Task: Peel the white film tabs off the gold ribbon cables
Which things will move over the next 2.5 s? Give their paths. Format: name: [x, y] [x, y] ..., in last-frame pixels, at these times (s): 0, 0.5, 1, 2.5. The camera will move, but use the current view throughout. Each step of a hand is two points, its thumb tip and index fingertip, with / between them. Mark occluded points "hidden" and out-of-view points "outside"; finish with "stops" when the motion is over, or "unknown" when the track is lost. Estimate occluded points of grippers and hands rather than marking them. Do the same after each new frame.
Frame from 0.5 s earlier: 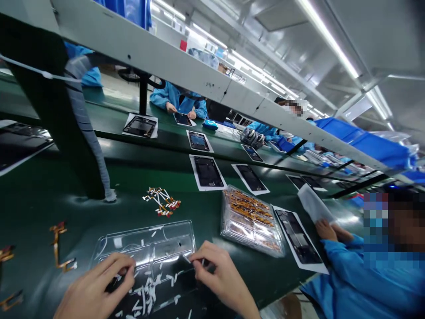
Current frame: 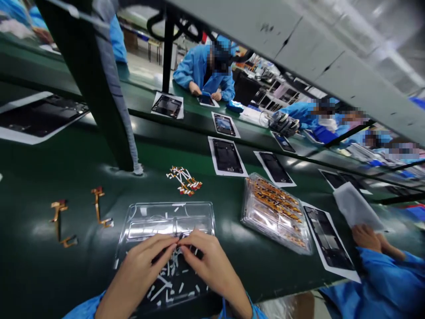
gold ribbon cable: [178, 243] [149, 239] [187, 251] [176, 235]
left hand: [172, 248]/[179, 245] [161, 236]/[161, 236] [181, 250]/[186, 251] [175, 235]/[177, 242]
right hand: [183, 252]/[174, 250] [228, 250]/[221, 229] [183, 261]/[175, 225] [180, 244]/[181, 249]

